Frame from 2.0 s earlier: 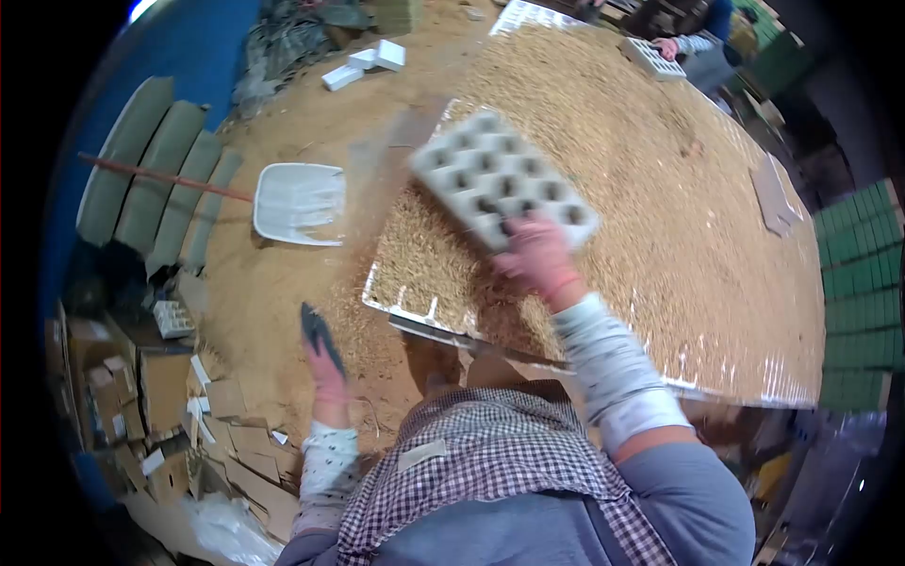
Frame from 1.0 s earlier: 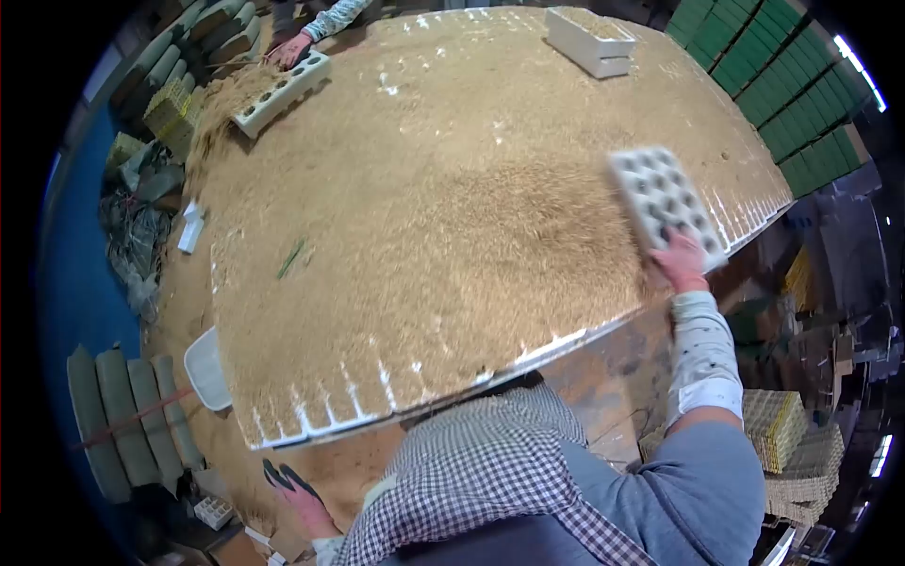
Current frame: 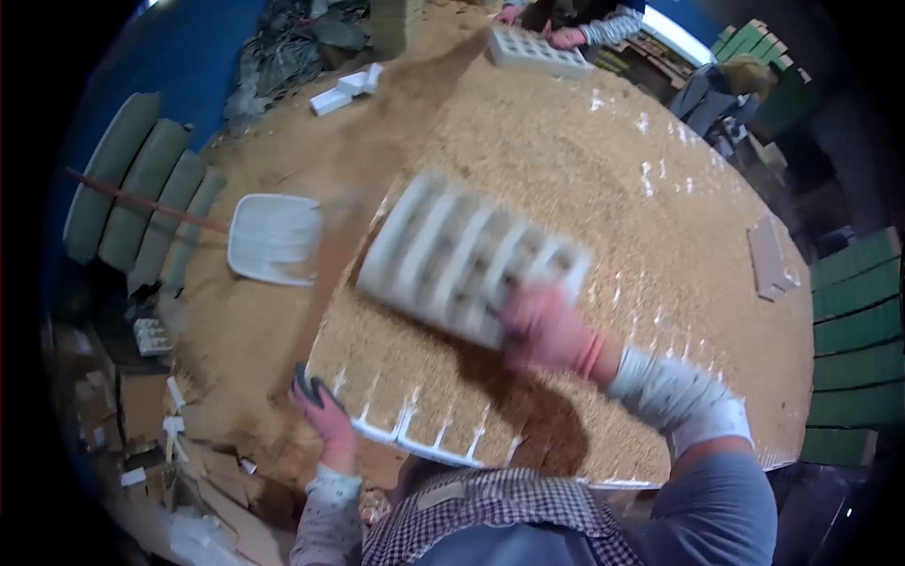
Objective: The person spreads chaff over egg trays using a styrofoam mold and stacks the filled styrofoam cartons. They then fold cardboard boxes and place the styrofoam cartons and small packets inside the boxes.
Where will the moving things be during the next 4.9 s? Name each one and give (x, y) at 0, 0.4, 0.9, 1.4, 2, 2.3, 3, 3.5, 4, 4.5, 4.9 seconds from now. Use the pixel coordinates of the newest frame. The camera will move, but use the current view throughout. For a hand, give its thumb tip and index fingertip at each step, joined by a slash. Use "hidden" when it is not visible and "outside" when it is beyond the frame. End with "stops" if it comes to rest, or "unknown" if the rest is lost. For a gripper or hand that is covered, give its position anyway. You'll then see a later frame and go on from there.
white styrofoam mold with holes: (474, 265) (511, 131) (683, 256) (698, 218) (478, 114) (710, 296) (680, 422) (613, 560) outside hidden hidden
left hand: (315, 384)/(297, 375) (315, 382)/(298, 366) (320, 377)/(304, 364) (320, 378)/(301, 365) (323, 381)/(302, 367) (319, 373)/(303, 366) (297, 399)/(290, 378) (425, 517)/(423, 493) (420, 526)/(421, 507) (297, 376)/(300, 358) (314, 381)/(330, 366)
right hand: (519, 337)/(500, 300) (513, 186)/(506, 163) (668, 291)/(681, 277) (680, 220)/(677, 218) (467, 167)/(479, 147) (687, 286)/(700, 295) (646, 465)/(663, 450) outside/(584, 562) outside (580, 471)/(588, 468) (572, 457)/(584, 446)

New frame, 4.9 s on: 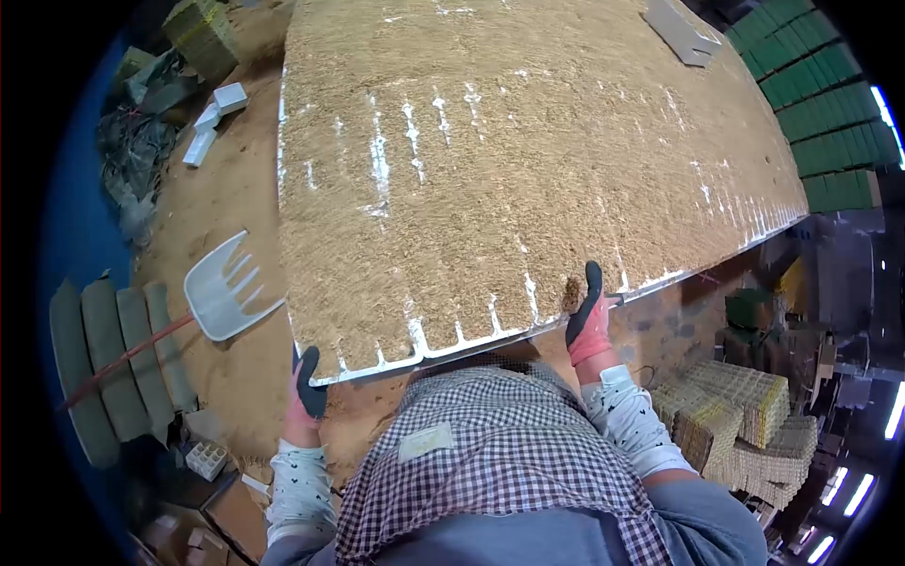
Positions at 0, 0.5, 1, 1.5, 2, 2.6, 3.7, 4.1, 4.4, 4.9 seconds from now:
row of chaff-filled styrofoam cartons: (452, 283) (454, 288) (484, 286) (666, 162) (685, 76) (658, 70) stops
row of chaff-filled styrofoam cartons: (431, 134) (431, 134) (431, 134) (431, 134) (431, 134) (431, 134) (431, 134) (426, 151) (410, 144) (434, 146)
left hand: (309, 354)/(316, 331) (302, 353)/(314, 328) (316, 419)/(316, 377) (574, 203)/(565, 181) (637, 93)/(615, 78) (425, 227)/(397, 195) (348, 241)/(324, 224) (277, 260)/(281, 249) (292, 219)/(290, 209) (286, 263)/(300, 240)
right hand: (587, 274)/(594, 261) (604, 283)/(589, 273) (610, 314)/(602, 299) (731, 191)/(715, 186) (734, 107)/(748, 100) (721, 78)/(735, 66) (683, 96)/(690, 91) (560, 177)/(542, 193) (523, 146)/(520, 144) (551, 166)/(539, 162)

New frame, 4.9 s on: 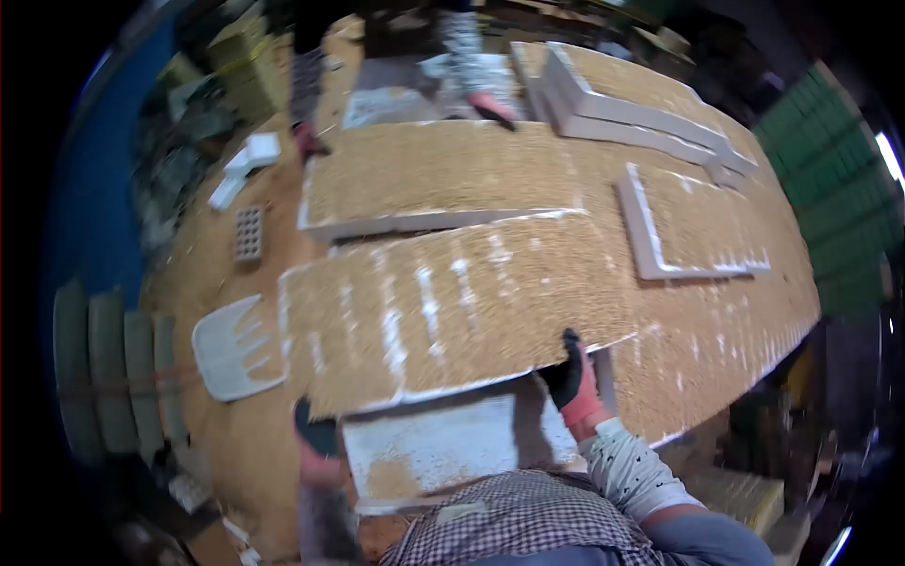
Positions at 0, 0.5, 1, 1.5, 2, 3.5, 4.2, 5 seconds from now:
row of chaff-filled styrofoam cartons: (455, 308) (559, 331) (508, 302) (612, 302) stops
left hand: (298, 406)/(312, 382) (349, 424)/(364, 391) (334, 366)/(343, 345) (593, 530)/(583, 505) (773, 455)/(791, 433) (790, 413)/(800, 399) (808, 398)/(804, 397) (800, 403)/(796, 399)
right hand: (572, 341)/(560, 329) (683, 401)/(681, 381) (634, 360)/(617, 347) (636, 542)/(641, 514) (763, 543)/(771, 528) (819, 362)/(819, 354) (825, 365)/(819, 361) (811, 347)/(811, 345)

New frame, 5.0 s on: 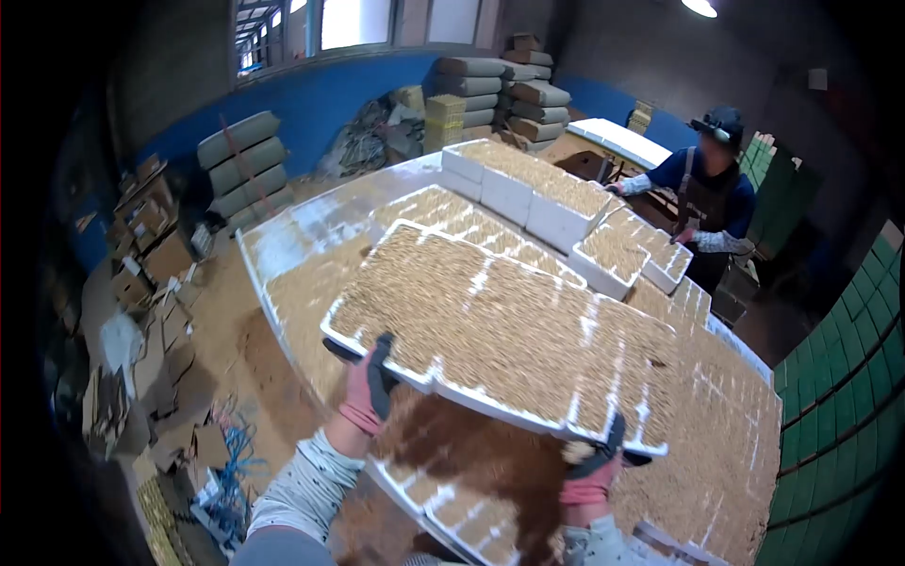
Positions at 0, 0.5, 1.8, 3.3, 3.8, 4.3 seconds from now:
row of chaff-filled styrofoam cartons: (502, 328) (508, 298) (527, 364) stops
row of chaff-filled styrofoam cartons: hidden hidden (764, 562) (698, 425) (527, 282) (545, 299)
left hand: (383, 343)/(386, 332) (386, 246)/(370, 244) outside (663, 519)/(641, 486) (411, 240)/(412, 271) (391, 409)/(389, 385)
right hand: (617, 427)/(604, 410) (614, 447)/(615, 435) unknown

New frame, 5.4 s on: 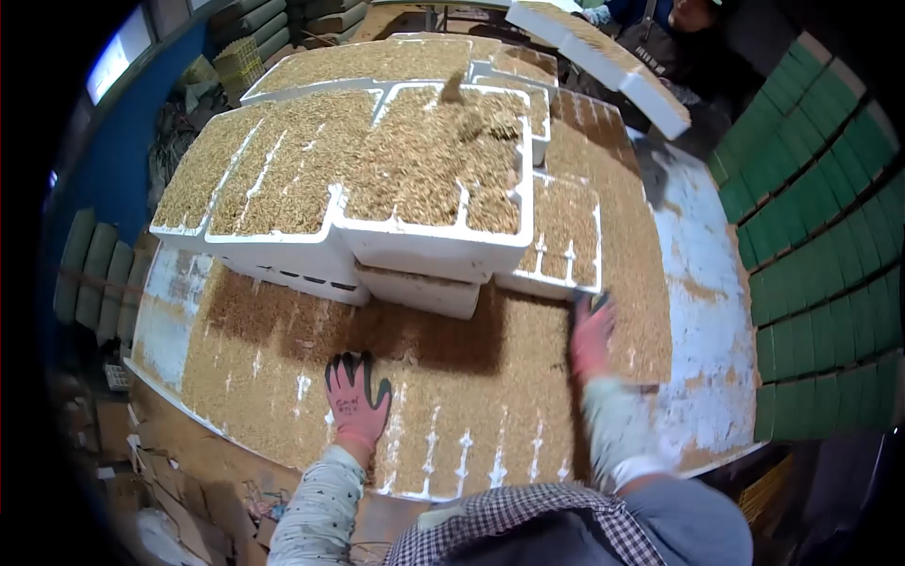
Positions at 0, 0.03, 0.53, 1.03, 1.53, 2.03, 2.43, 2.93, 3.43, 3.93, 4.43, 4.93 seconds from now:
chaff-filled styrofoam carton: (633, 340) (633, 340) (633, 340) (633, 340) (671, 309) (542, 204) (542, 204) (542, 204) hidden hidden hidden hidden
chaff-filled styrofoam carton: (460, 446) (460, 446) (460, 446) (460, 446) (460, 446) (460, 446) (590, 460) (616, 231) (559, 201) stops
left hand: (385, 388)/(362, 357) (385, 387)/(362, 357) (382, 389)/(360, 361) (383, 390)/(360, 361) (498, 517)/(471, 498) (554, 505)/(514, 501) (597, 537)/(555, 521) outside outside outside outside unknown
right hand: (580, 295)/(608, 296) (554, 315)/(586, 303) (583, 170)/(583, 147) (696, 356)/(687, 346) (725, 334)/(713, 324) (610, 353)/(607, 329) (628, 473)/(615, 457) (657, 249)/(641, 231) (507, 547)/(490, 527) outside/(281, 563) (194, 562)/(196, 556) outside

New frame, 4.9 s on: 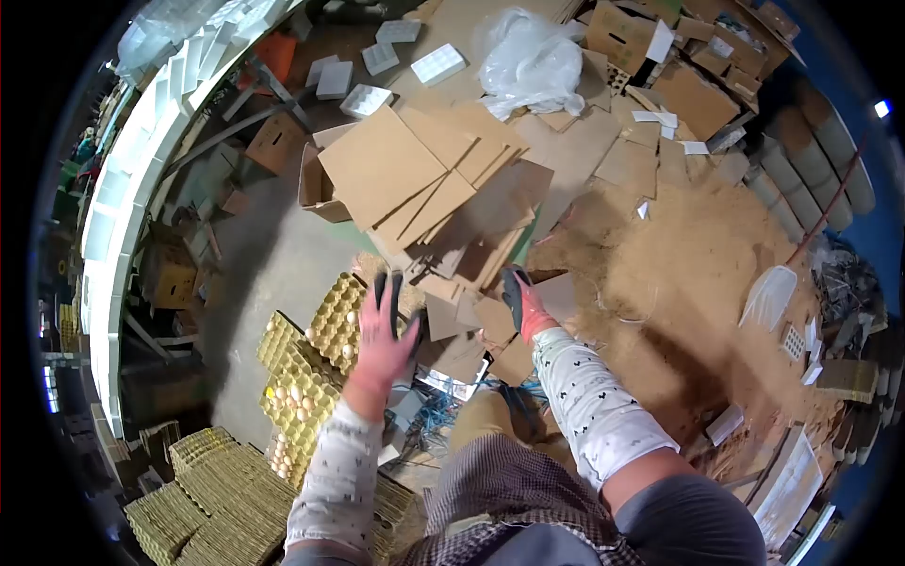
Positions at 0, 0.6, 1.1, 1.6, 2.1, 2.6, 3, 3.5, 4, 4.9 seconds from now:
stack of brown cardboard sheets: (424, 184) (440, 193) (489, 375) outside outside outside outside stops
left hand: (418, 320)/(397, 279) (446, 228)/(426, 189) (514, 514)/(499, 477) outside unknown
right hand: (512, 271)/(502, 270) (499, 304)/(496, 275) (573, 476)/(574, 455) outside outside outside outside outside outside unknown

